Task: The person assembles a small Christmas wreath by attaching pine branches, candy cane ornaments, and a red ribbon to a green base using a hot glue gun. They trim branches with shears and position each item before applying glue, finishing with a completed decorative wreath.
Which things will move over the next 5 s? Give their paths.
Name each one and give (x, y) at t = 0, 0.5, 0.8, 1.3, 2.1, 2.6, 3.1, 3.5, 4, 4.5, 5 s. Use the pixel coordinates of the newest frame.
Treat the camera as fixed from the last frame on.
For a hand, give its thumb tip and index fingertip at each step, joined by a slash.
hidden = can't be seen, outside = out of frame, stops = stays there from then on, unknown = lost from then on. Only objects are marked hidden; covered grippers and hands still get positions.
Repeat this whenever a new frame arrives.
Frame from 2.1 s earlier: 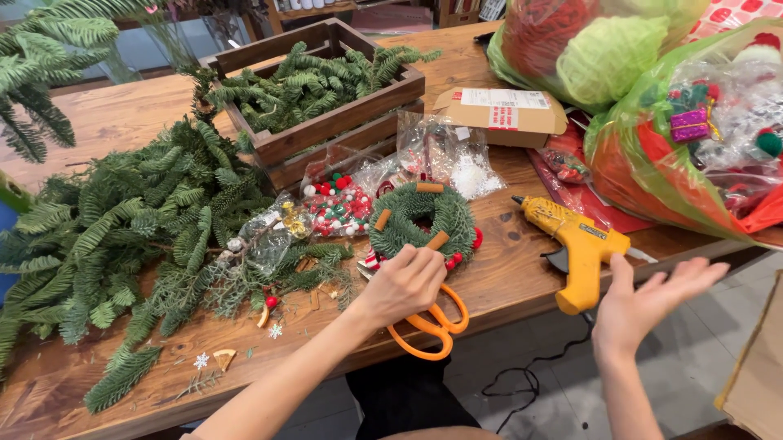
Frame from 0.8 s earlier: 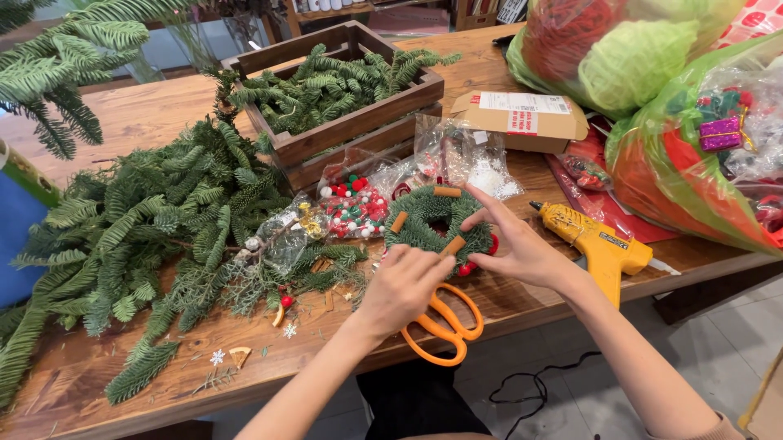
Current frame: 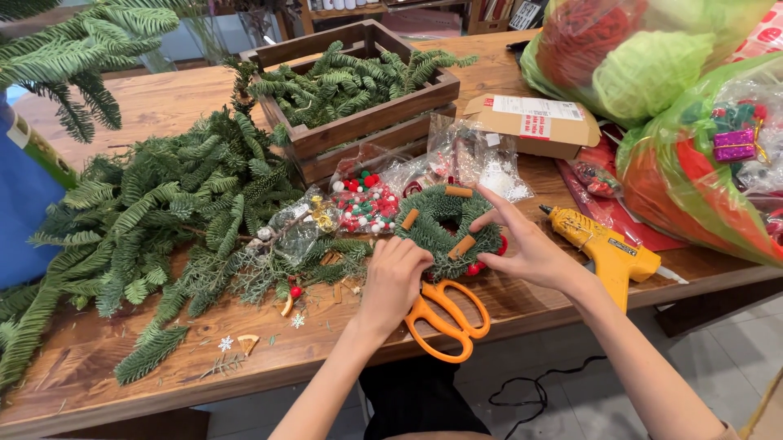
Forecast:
left hand: (430, 258)/(429, 263) (418, 250)/(427, 259) (431, 262)/(431, 263) (444, 261)/(436, 260) (460, 265)/(446, 258) (456, 263)/(445, 259) (455, 264)/(446, 257) (456, 267)/(442, 251) (382, 224)/(392, 226) (404, 209)/(406, 208) (402, 224)/(403, 221)
right hand: (484, 261)/(476, 186) (483, 263)/(473, 190) (483, 262)/(474, 190) (482, 261)/(473, 191) (482, 263)/(473, 193) (480, 260)/(471, 192) (468, 265)/(466, 193) (532, 227)/(536, 194) (507, 236)/(524, 213) (503, 223)/(506, 203) (489, 227)/(486, 222)

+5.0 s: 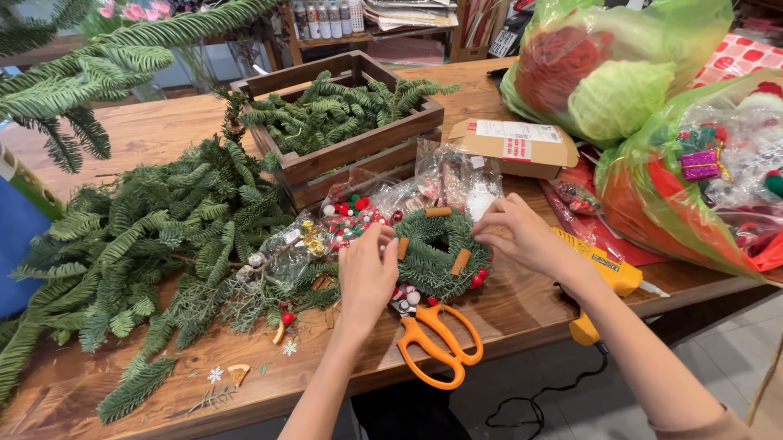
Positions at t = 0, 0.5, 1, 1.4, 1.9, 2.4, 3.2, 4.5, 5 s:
left hand: (394, 241)/(395, 238) (406, 241)/(407, 235) (471, 244)/(470, 218) (472, 183)/(474, 191) (465, 227)/(463, 227) (469, 153)/(475, 161) (396, 219)/(395, 216) (206, 267)/(218, 271) (261, 292)/(251, 293)
right hand: (477, 242)/(475, 237) (472, 243)/(477, 239) (511, 173)/(507, 175) (662, 88)/(663, 89) (472, 234)/(465, 222) (479, 193)/(464, 178) (496, 227)/(499, 219) (472, 209)/(467, 204) (432, 267)/(424, 253)

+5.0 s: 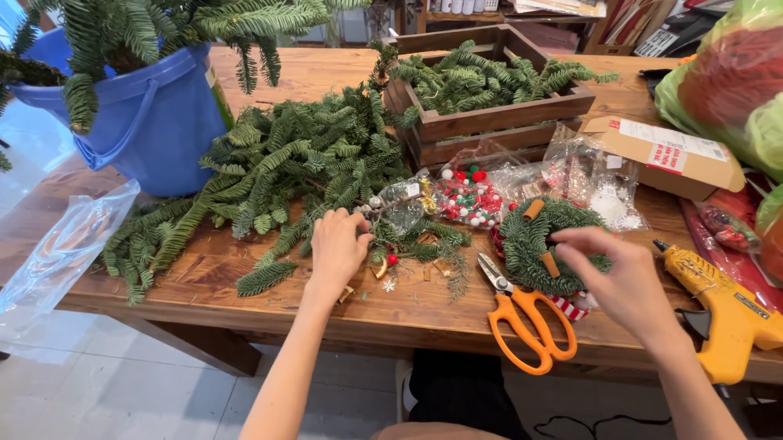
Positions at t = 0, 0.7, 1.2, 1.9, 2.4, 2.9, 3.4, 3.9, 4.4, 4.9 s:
orange-handled shears: (524, 315) (524, 315) (524, 315) (524, 315) (524, 315) (515, 323) (512, 318) (479, 306) (492, 308) (492, 308)
thin cypress sprig: (456, 279) (462, 240) (478, 263) (460, 278) (450, 286) (458, 289) stops
left hand: (373, 236)/(365, 234) (449, 245)/(445, 245) (469, 227)/(469, 224) (458, 283)/(451, 285) (382, 156)/(383, 151) (469, 234)/(474, 237) (445, 246)/(443, 246) (446, 239)/(445, 237) (541, 280)/(539, 287) (560, 288)/(555, 290)
right hand: (559, 254)/(550, 240) (511, 295)/(503, 282) (498, 241)/(488, 229) (517, 258)/(517, 254) (451, 297)/(453, 269) (517, 346)/(525, 298) (488, 310)/(493, 290) (470, 313)/(493, 281) (586, 323)/(582, 311) (589, 300)/(588, 291)

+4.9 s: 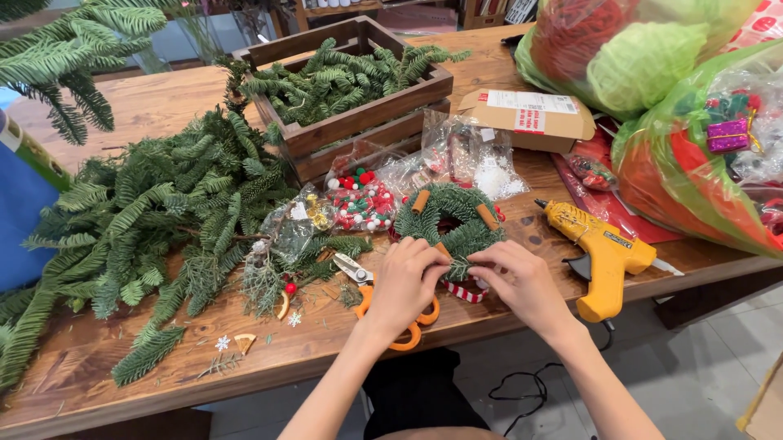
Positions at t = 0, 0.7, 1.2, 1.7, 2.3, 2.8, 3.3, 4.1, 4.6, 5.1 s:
yellow hot glue gun: (604, 249) (604, 249) (604, 249) (604, 249) (604, 249) (604, 249) (604, 249) (605, 245) (624, 253) (586, 300)
tiny pale green sprig tip: (456, 265) (453, 265) (456, 267) (454, 267) (454, 266) (453, 266) (453, 267) (440, 261) (416, 252) (438, 249)
left hand: (448, 266)/(444, 269) (432, 257)/(433, 263) (431, 259)/(437, 269) (435, 257)/(429, 261) (434, 260)/(430, 259) (434, 260)/(427, 260) (433, 261)/(428, 262) (434, 255)/(437, 261) (409, 247)/(406, 249) (433, 255)/(432, 253)
right hand: (472, 270)/(470, 263) (474, 265)/(473, 267) (475, 262)/(474, 261) (478, 264)/(478, 261) (475, 262)/(477, 260) (473, 261)/(476, 260) (476, 262)/(477, 261) (592, 258)/(631, 257) (599, 308)/(631, 274) (550, 362)/(546, 314)

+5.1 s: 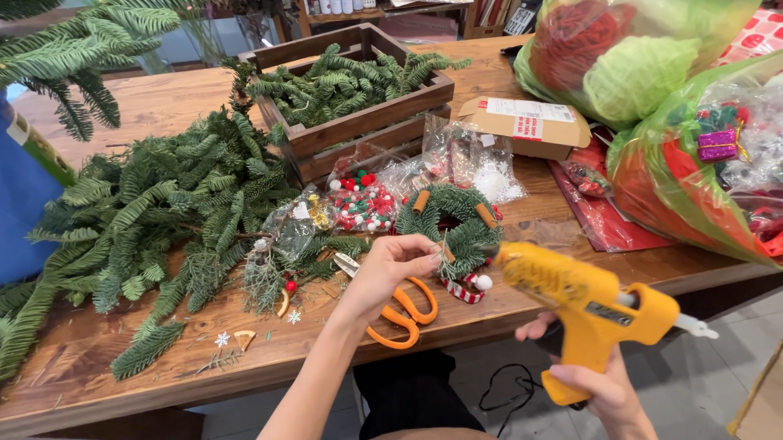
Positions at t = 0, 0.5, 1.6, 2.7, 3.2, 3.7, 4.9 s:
yellow hot glue gun: (590, 308) (573, 313) (577, 318) (605, 271) (592, 251) (574, 252) (574, 252)
tiny pale green sprig tip: (447, 255) (459, 269) (453, 264) hidden hidden hidden hidden
left hand: (441, 261)/(441, 259) (453, 269)/(450, 273) (451, 266)/(448, 269) (434, 266)/(439, 280) (447, 261)/(442, 282) (448, 273)/(451, 266) (447, 272)/(462, 262)
right hand: (554, 368)/(551, 321) (547, 367)/(538, 330) (552, 372)/(542, 334) (590, 287)/(589, 286) (586, 252)/(600, 303) (488, 267)/(490, 214) (484, 261)/(476, 213)

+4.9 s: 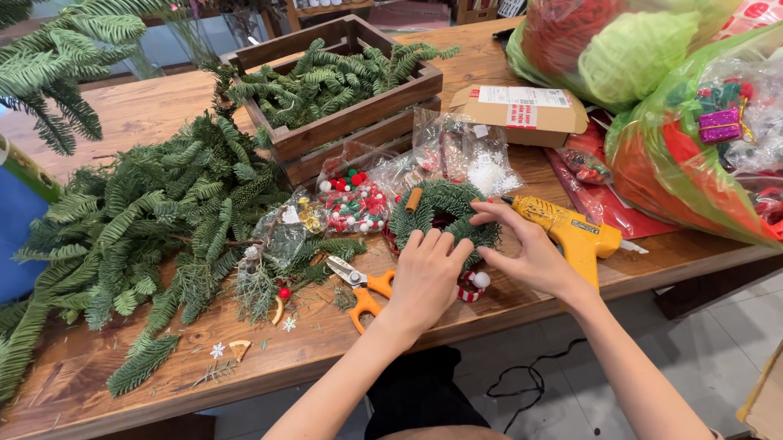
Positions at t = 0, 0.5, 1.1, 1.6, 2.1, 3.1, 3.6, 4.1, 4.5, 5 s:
left hand: (445, 264)/(459, 254) (447, 264)/(455, 264) (447, 265)/(454, 262) (447, 266)/(457, 259) (447, 264)/(459, 244) (414, 264)/(403, 259) (441, 275)/(431, 271) (433, 260)/(427, 266) (433, 258)/(428, 265) (429, 252)/(427, 259)
right hand: (482, 252)/(472, 203) (479, 252)/(471, 205) (477, 253)/(468, 204) (474, 257)/(466, 204) (473, 259)/(464, 206) (462, 264)/(456, 257) (458, 260)/(458, 264) (458, 259)/(457, 258) (458, 262)/(439, 240) (456, 264)/(443, 245)

